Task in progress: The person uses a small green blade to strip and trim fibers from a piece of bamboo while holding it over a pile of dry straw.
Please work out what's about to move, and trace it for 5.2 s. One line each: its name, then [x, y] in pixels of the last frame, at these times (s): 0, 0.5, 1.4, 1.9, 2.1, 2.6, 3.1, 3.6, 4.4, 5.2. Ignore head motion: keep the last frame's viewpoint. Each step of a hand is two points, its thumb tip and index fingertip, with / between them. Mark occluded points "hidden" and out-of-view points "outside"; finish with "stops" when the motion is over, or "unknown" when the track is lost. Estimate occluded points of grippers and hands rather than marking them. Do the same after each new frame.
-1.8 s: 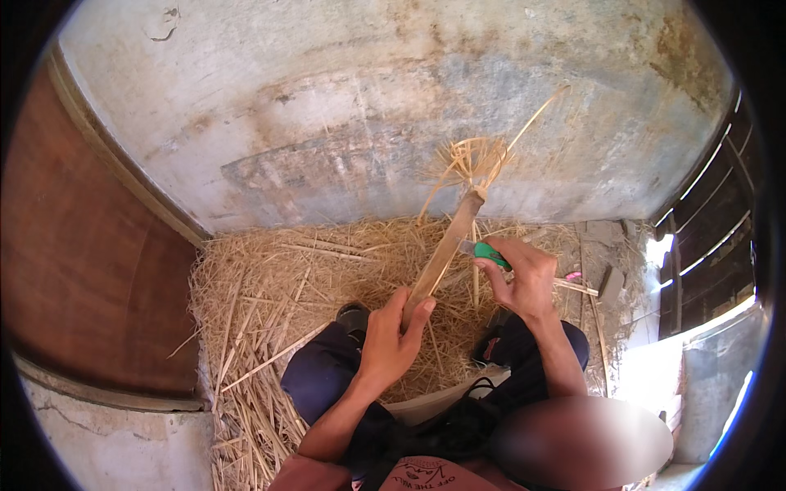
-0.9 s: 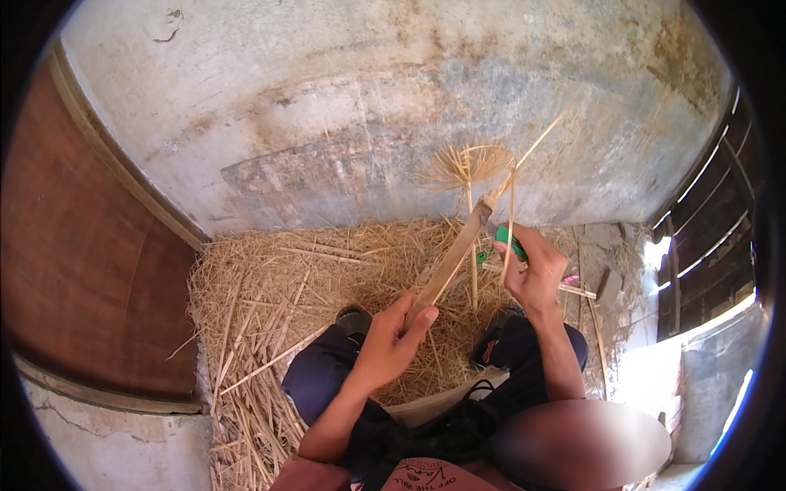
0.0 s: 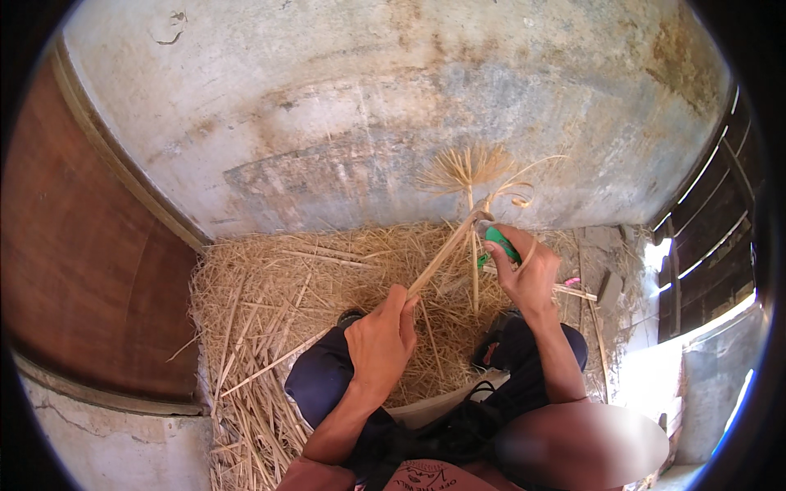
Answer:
green utility knife: [497, 238] [509, 250] [465, 284] [444, 299] [444, 299] [447, 295] [457, 282] [468, 269] [491, 239] [453, 301]
left hand: [412, 298]/[400, 306] [422, 304]/[409, 315] [449, 313]/[429, 302] [437, 306]/[423, 305] [434, 303]/[424, 307] [433, 304]/[427, 308] [435, 308]/[431, 299] [435, 313]/[430, 308] [441, 321]/[436, 317] [459, 328]/[435, 312]
right hand: [487, 243]/[495, 229] [489, 257]/[493, 250] [452, 296]/[455, 273] [442, 310]/[446, 290] [440, 310]/[446, 289] [442, 305]/[452, 286] [450, 294]/[462, 276] [459, 278]/[469, 264] [494, 243]/[484, 255] [452, 305]/[455, 282]

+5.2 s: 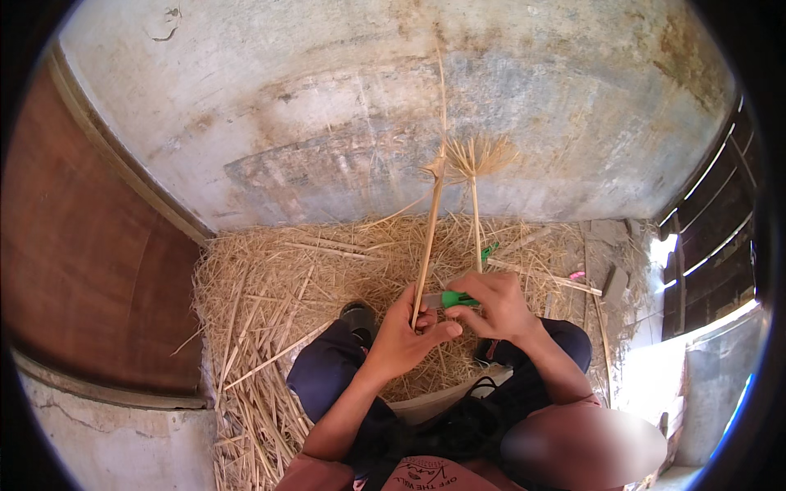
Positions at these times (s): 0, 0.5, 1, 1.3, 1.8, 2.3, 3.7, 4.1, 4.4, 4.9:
flat bamboo strip: [427, 245] [435, 248] [437, 249] [445, 252] [459, 267] [446, 255] [439, 252] [455, 270] [449, 259] [445, 255]
green utility knife: [453, 298] [443, 303] [448, 293] [460, 279] [510, 243] [457, 290] [443, 304] [497, 239] [475, 270] [445, 296]
left hand: [459, 325]/[435, 309] [451, 315]/[440, 307] [437, 303]/[435, 304] [441, 304]/[434, 312] [449, 315]/[435, 318] [449, 311]/[433, 307] [430, 306]/[432, 336] [446, 317]/[436, 324] [441, 309]/[428, 312] [438, 306]/[420, 305]
right hand: [452, 302]/[456, 278] [442, 314]/[445, 291] [443, 304]/[450, 285] [459, 284]/[469, 266] [495, 247]/[498, 241] [452, 300]/[457, 281] [438, 316]/[443, 295] [480, 254]/[489, 241] [464, 280]/[471, 263] [442, 306]/[448, 288]

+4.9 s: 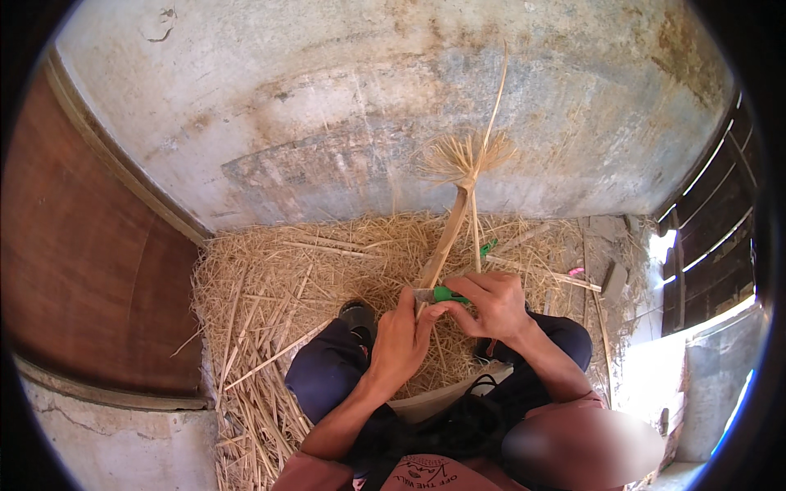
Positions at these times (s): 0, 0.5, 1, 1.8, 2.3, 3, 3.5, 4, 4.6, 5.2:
flat bamboo strip: [443, 253] [445, 256] [463, 263] [457, 258] [459, 262] [451, 257] [420, 238] [420, 238] [427, 240] [473, 256]
green utility knife: [445, 293] [465, 267] [507, 237] [526, 223] [513, 234] [534, 232] [549, 211] [545, 214] [533, 224] [519, 238]
left hand: [437, 304]/[420, 303] [437, 304]/[418, 312] [445, 310]/[428, 319] [441, 305]/[418, 305] [441, 306]/[420, 310] [429, 297]/[423, 321] [417, 287]/[420, 299] [418, 287]/[427, 289] [425, 292]/[432, 290] [451, 320]/[459, 319]
right hand: [441, 304]/[447, 285] [458, 278]/[467, 262] [509, 235]/[498, 244] [500, 226]/[490, 216] [493, 234]/[493, 240] [507, 225]/[500, 217] [537, 216]/[539, 198] [532, 220]/[532, 198] [504, 232]/[497, 221] [482, 244]/[480, 241]

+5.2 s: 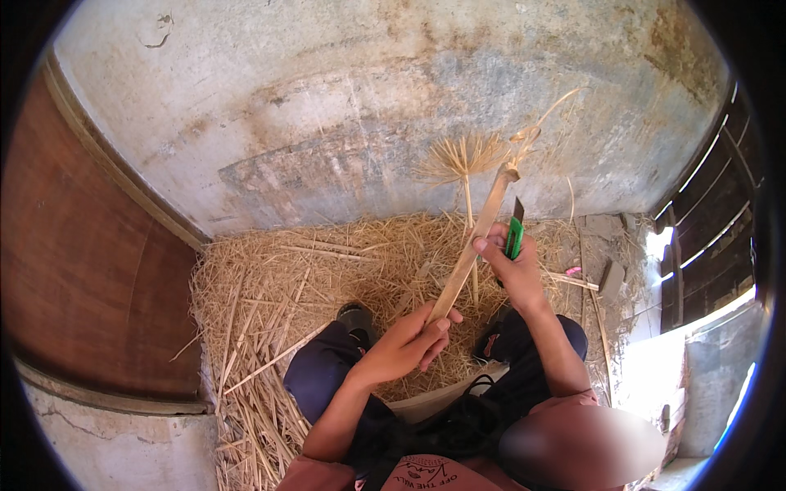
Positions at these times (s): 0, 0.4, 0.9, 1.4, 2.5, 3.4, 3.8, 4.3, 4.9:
flat bamboo strip: [468, 255] [440, 227] [444, 228] [445, 230] [461, 244] [432, 240] [438, 240] stops
green utility knife: [513, 237] [466, 265] [442, 284] [446, 278] [480, 240] [442, 289] [441, 286] [444, 281] [452, 271]
left hand: [447, 319]/[455, 318] [425, 300]/[433, 303] [424, 299]/[423, 298] [421, 297]/[416, 297] [431, 306]/[442, 292] [440, 302]/[431, 304] [424, 294]/[423, 297] [422, 295]/[417, 296] [421, 297]/[414, 309]
right hand: [476, 244]/[475, 241] [459, 278]/[465, 260] [439, 296]/[446, 275] [441, 289]/[452, 271] [468, 248]/[468, 237] [440, 299]/[444, 278] [435, 299]/[445, 278] [438, 295]/[449, 273] [445, 281]/[456, 265]

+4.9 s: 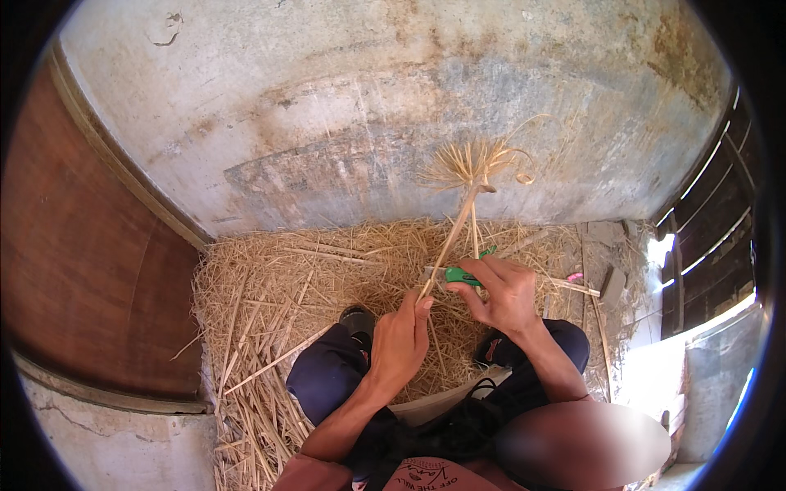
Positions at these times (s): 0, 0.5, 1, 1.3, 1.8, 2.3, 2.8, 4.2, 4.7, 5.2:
flat bamboo strip: [447, 248] [455, 256] [462, 253] [472, 263] [444, 244] [429, 240] [439, 246] [446, 245] [458, 256] [462, 257]
green utility knife: [457, 275] [491, 243] [501, 235] [509, 246] [450, 289] [436, 303] [460, 271] [460, 276] [505, 235] [517, 228]
left hand: [426, 300]/[419, 312] [432, 307]/[423, 318] [432, 302]/[430, 310] [447, 308]/[445, 306] [449, 310]/[428, 306] [436, 303]/[423, 300] [430, 301]/[423, 305] [430, 298]/[418, 303] [434, 307]/[425, 314] [438, 306]/[428, 318]
right hand: [450, 285]/[461, 269] [487, 243]/[496, 232] [491, 243]/[491, 238] [480, 253]/[472, 244] [446, 301]/[451, 282] [433, 314]/[437, 295] [453, 281]/[463, 266] [452, 285]/[462, 270] [494, 238]/[503, 228] [506, 226]/[509, 222]

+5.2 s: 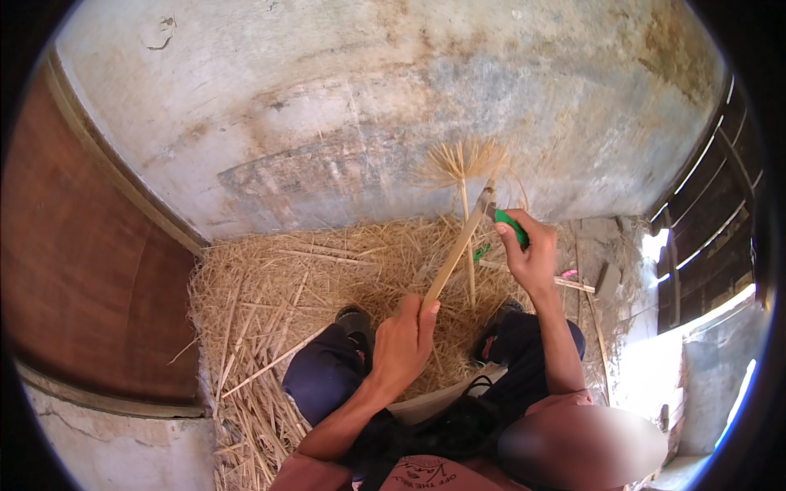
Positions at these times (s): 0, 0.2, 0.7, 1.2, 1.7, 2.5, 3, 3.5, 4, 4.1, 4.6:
flat bamboo strip: [454, 255] [455, 259] [431, 249] [428, 246] [437, 253] [456, 261] [437, 258] [417, 241] [439, 253] [453, 258] [442, 262]
green utility knife: [508, 225] [498, 224] [439, 290] [434, 289] [465, 255] [512, 228] [534, 215] [481, 261] [480, 260] [488, 252] [460, 272]
left hand: [432, 304]/[422, 317] [429, 304]/[424, 324] [435, 305]/[433, 308] [418, 295]/[421, 304] [426, 298]/[416, 317] [432, 306]/[431, 327] [396, 286]/[430, 325] [379, 287]/[425, 317] [406, 289]/[437, 326] [416, 293]/[444, 329] [421, 296]/[446, 300]
right hand: [497, 223]/[501, 219] [503, 218]/[484, 238] [437, 300]/[442, 282] [431, 301]/[438, 283] [455, 266]/[463, 250] [571, 192]/[563, 201] [521, 218]/[535, 221] [470, 271]/[471, 261] [454, 267]/[453, 254] [459, 259]/[458, 254] [444, 279]/[447, 268]

